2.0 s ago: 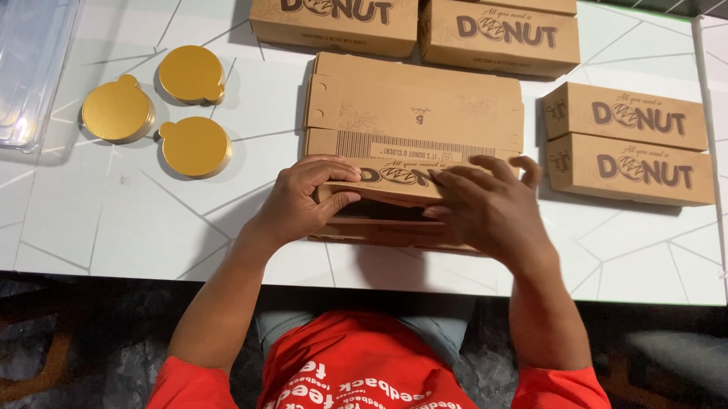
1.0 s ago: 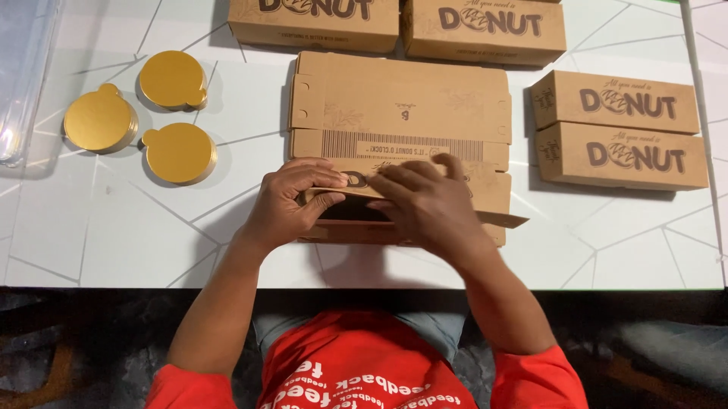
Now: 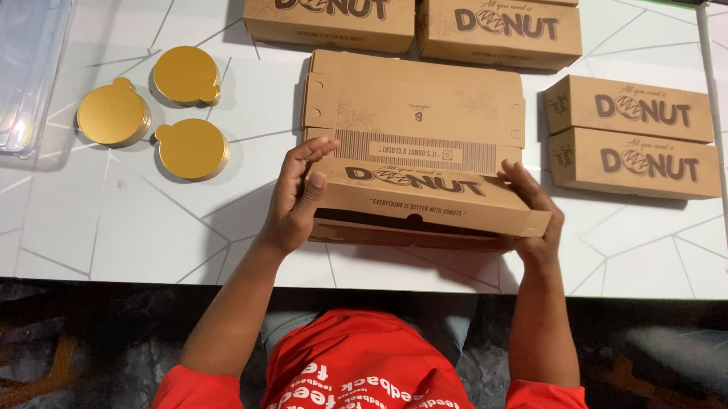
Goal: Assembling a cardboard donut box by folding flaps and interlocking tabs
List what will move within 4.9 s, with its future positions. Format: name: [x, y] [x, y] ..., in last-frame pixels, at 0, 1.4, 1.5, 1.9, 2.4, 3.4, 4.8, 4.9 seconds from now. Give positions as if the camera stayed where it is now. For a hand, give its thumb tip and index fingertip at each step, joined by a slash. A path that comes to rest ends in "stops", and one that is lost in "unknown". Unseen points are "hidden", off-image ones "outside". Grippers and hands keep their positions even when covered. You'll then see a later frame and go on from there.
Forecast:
brown cardboard donut box: [414, 198] [412, 196] [413, 196] [415, 193] [413, 184] [419, 177] [419, 183] [418, 183]
left hand: [326, 183]/[325, 142] [329, 197]/[313, 156] [325, 196]/[316, 162] [305, 183]/[329, 156] [316, 197]/[332, 149] [306, 183]/[311, 183] [319, 192]/[319, 195] [315, 190]/[317, 193]
right hand: [495, 230]/[522, 164] [503, 222]/[540, 161] [500, 222]/[546, 166] [504, 219]/[499, 232] [358, 201]/[353, 195] [343, 190]/[338, 188] stops

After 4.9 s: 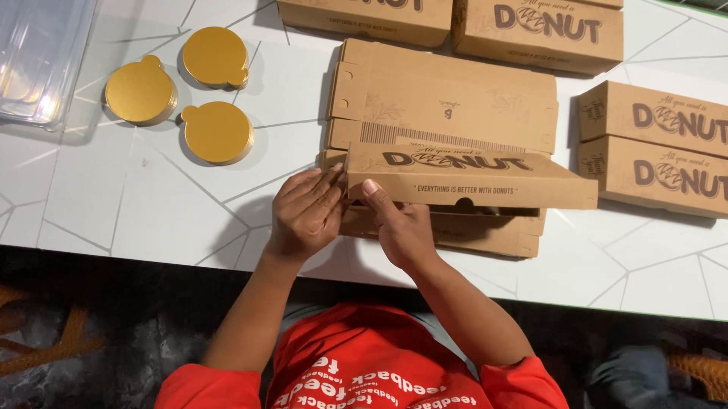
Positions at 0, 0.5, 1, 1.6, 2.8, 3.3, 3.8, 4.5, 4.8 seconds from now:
brown cardboard donut box: [449, 184] [438, 177] [434, 176] [436, 176] [448, 173] [443, 172] stops
left hand: [345, 185]/[347, 188] [330, 177]/[332, 178] [317, 172]/[325, 160] [313, 175]/[332, 140] [472, 181]/[492, 163] [561, 191]/[571, 189] [546, 215]/[565, 176] [539, 189]/[548, 175] [540, 187]/[545, 175]
right hand: [371, 187]/[369, 184] [427, 175]/[423, 189] [525, 194]/[517, 208] [541, 211]/[567, 188] [552, 182]/[557, 171] [547, 178]/[551, 172] [549, 184]/[555, 173] [555, 193]/[555, 191] [555, 196]/[551, 192]

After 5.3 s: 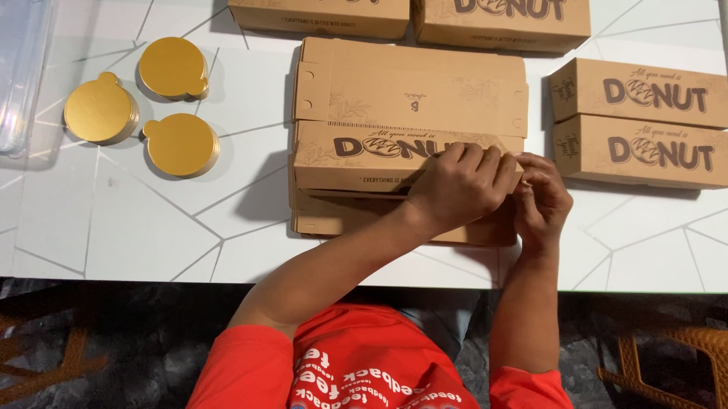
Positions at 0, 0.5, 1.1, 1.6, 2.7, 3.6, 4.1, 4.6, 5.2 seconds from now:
brown cardboard donut box: [407, 160] [407, 161] [410, 162] [420, 168] [417, 169] stops
left hand: [508, 171]/[502, 162] [510, 167]/[504, 158] [511, 182]/[512, 155] [469, 190]/[487, 152] [310, 182]/[339, 164] [371, 212]/[379, 154] [374, 203]/[379, 164] [373, 205]/[382, 164] [357, 215]/[344, 132]
right hand: [519, 182]/[516, 182] [506, 188]/[506, 174] [507, 185]/[520, 176] [516, 175]/[532, 161] [522, 179]/[520, 158] [438, 207]/[438, 158] [453, 199]/[456, 170] [405, 197]/[401, 179] [490, 213]/[525, 159]

